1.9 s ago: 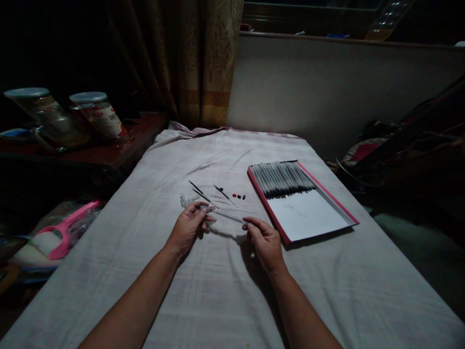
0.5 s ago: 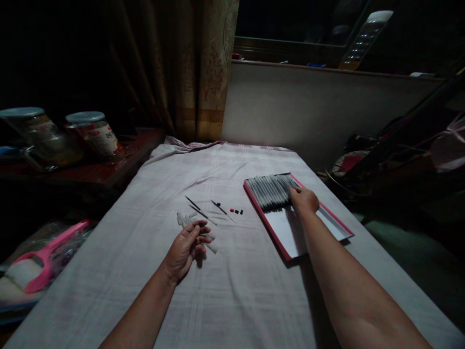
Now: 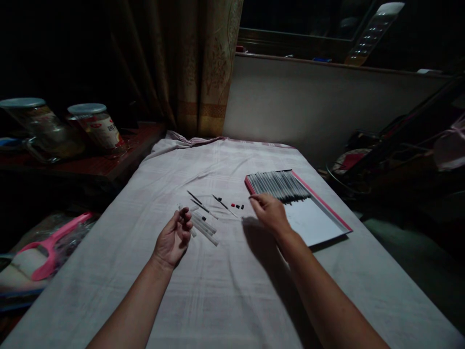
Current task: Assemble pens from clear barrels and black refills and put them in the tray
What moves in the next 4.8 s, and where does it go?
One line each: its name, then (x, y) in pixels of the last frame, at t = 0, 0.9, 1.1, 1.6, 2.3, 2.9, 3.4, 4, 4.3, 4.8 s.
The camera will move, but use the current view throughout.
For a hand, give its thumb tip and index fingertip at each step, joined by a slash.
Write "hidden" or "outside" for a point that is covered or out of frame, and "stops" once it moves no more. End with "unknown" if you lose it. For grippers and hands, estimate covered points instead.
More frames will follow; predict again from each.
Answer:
clear pen barrel: hidden (199, 226) (184, 223) (183, 217) (184, 220) (187, 222) (190, 223) (200, 229) stops
black pen refill: (201, 207) (201, 207) (201, 208) (211, 213) (220, 216) hidden hidden hidden hidden hidden
small black end plug: (203, 218) (203, 218) (203, 218) (203, 218) (203, 218) (203, 218) (209, 224) (219, 228) stops
left hand: (178, 214)/(184, 211) (200, 230)/(202, 227) (188, 225)/(189, 222) (180, 223)/(184, 216) (182, 224)/(186, 218) (185, 226)/(189, 220) (188, 228)/(192, 222) (196, 233)/(200, 227) stops
right hand: (252, 200)/(248, 200) (217, 221)/(212, 220) (215, 219)/(213, 214) (230, 215)/(228, 214) (241, 212)/(240, 212) (211, 222)/(209, 207) (210, 221)/(210, 220) (219, 227)/(221, 224) (218, 229)/(217, 226) (219, 232)/(214, 228)

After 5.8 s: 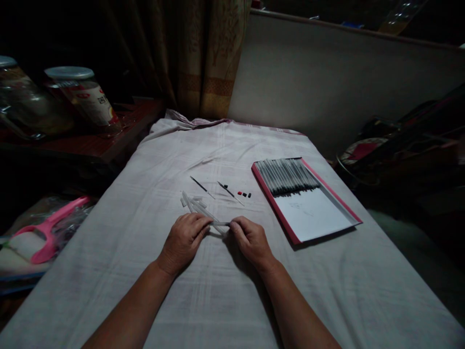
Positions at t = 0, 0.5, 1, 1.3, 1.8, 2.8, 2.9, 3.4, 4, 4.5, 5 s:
clear pen barrel: (214, 223) (215, 224) (217, 226) (221, 230) (232, 232) (245, 212) (245, 212) (233, 220) (232, 219) (226, 223) (226, 225)
left hand: (208, 227)/(212, 222) (210, 228)/(214, 222) (210, 231)/(216, 224) (215, 234)/(220, 227) (228, 238)/(234, 230) (217, 205)/(218, 199) (215, 209)/(215, 204) (209, 210)/(206, 207) (211, 214)/(207, 210) (213, 214)/(209, 213) (217, 216)/(214, 217)
right hand: (232, 225)/(229, 229) (232, 227)/(229, 232) (233, 225)/(236, 242) (236, 228)/(237, 242) (242, 232)/(237, 226) (264, 221)/(258, 218) (265, 221)/(258, 218) (257, 228)/(249, 223) (255, 228)/(248, 224) (247, 231)/(241, 225) (241, 235)/(233, 234)

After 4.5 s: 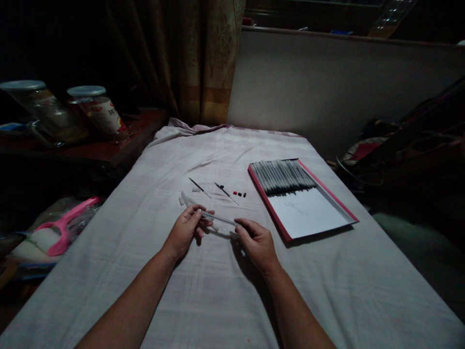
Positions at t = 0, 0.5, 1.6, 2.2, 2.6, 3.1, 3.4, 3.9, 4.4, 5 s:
clear pen barrel: (219, 219) (219, 221) (301, 172) hidden hidden hidden hidden hidden hidden hidden
clear pen barrel: hidden hidden hidden (202, 210) (202, 210) (202, 210) (202, 208) (197, 212) (206, 218) (181, 201)
black pen refill: (225, 191) (225, 191) (225, 191) (225, 191) (225, 191) (233, 208) (239, 208) (231, 214) hidden hidden
left hand: (206, 210)/(204, 210) (210, 212)/(208, 213) (199, 207)/(202, 203) (192, 201)/(191, 208) (172, 193)/(173, 200) (199, 212)/(208, 210) (199, 210)/(202, 209) (197, 215)/(198, 214) (198, 222)/(202, 218) (179, 207)/(178, 205)
right hand: (239, 226)/(234, 221) (233, 231)/(227, 230) (302, 174)/(301, 176) (273, 172)/(269, 169) (237, 200)/(236, 200) (251, 212)/(250, 211) (261, 211)/(259, 211) (255, 213)/(253, 213) (223, 223)/(217, 219) (223, 188)/(223, 185)

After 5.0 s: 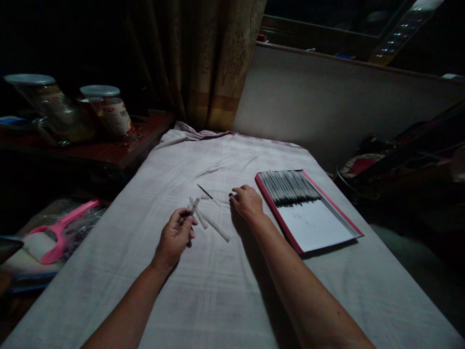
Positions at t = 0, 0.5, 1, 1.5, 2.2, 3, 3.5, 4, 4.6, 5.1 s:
clear pen barrel: (193, 209) (210, 224) (219, 232) (220, 234) (221, 236) (222, 238) (222, 239) (231, 241) (244, 235) (251, 231)
small black end plug: (231, 195) (229, 221) (233, 227) (233, 232) hidden hidden hidden hidden hidden hidden
left hand: (193, 217)/(189, 214) (207, 232)/(207, 226) (212, 239)/(215, 233) (213, 242)/(218, 235) (216, 242)/(220, 237) (214, 244)/(220, 239) (215, 244)/(219, 239) (224, 247)/(230, 241) (238, 241)/(243, 236) (244, 237)/(249, 232)
right hand: (232, 197)/(232, 193) (228, 222)/(230, 222) (234, 231)/(233, 228) (236, 232)/(233, 234) (237, 237)/(232, 235) (238, 240)/(234, 244) (236, 241)/(234, 245) (245, 238)/(249, 253) (259, 232)/(260, 252) (267, 227)/(261, 245)

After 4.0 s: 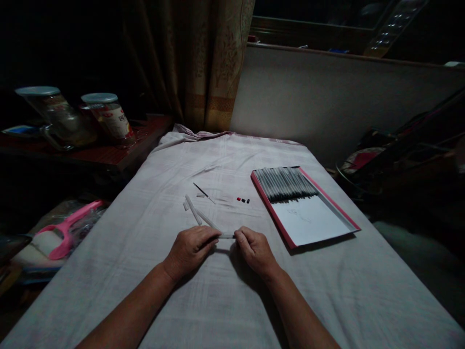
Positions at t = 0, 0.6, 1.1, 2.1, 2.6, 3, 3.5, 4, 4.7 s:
clear pen barrel: (222, 236) (235, 230) (242, 225) (241, 213) (236, 220) (233, 235) (232, 230) (295, 180) hidden
small clear pen cap: (200, 195) (200, 195) (200, 195) (215, 205) (217, 214) hidden hidden hidden hidden
left hand: (215, 241)/(222, 236) (229, 235)/(235, 230) (236, 231)/(241, 227) (215, 211)/(217, 206) (209, 216)/(215, 213) (218, 236)/(224, 234) (215, 229)/(221, 225) (195, 208)/(194, 200) (179, 201)/(178, 196)
right hand: (236, 232)/(240, 247) (250, 227)/(252, 247) (257, 222)/(253, 240) (260, 222)/(256, 221) (255, 227)/(250, 225) (248, 237)/(242, 240) (244, 234)/(238, 237) (295, 180)/(294, 180) (221, 204)/(219, 203)

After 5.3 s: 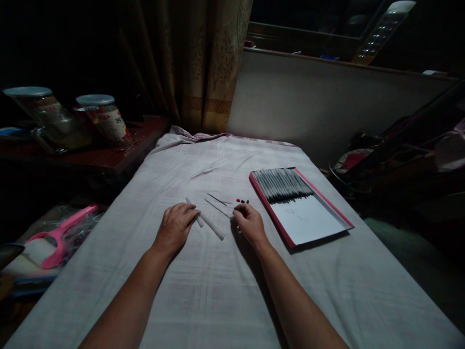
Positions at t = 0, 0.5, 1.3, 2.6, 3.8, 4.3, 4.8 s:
clear pen barrel: (211, 226) (198, 220) (199, 222) (203, 224) (219, 231) (221, 236) (220, 236)
clear pen barrel: (195, 212) (214, 209) stops
black pen refill: (219, 200) (237, 217) (232, 222) hidden hidden hidden hidden
small black end plug: (247, 202) (247, 202) (247, 202) (246, 202) (230, 229) hidden hidden
left hand: (194, 219)/(199, 213) (198, 215)/(202, 213) (198, 226)/(202, 221) (204, 227)/(208, 221) (213, 237)/(218, 230) (215, 241)/(221, 234) (215, 241)/(220, 236)
right hand: (234, 211)/(232, 210) (261, 217)/(256, 219) (258, 220)/(254, 221) (248, 203)/(245, 201) (230, 229)/(232, 227) (231, 233)/(230, 242) (231, 235)/(228, 239)

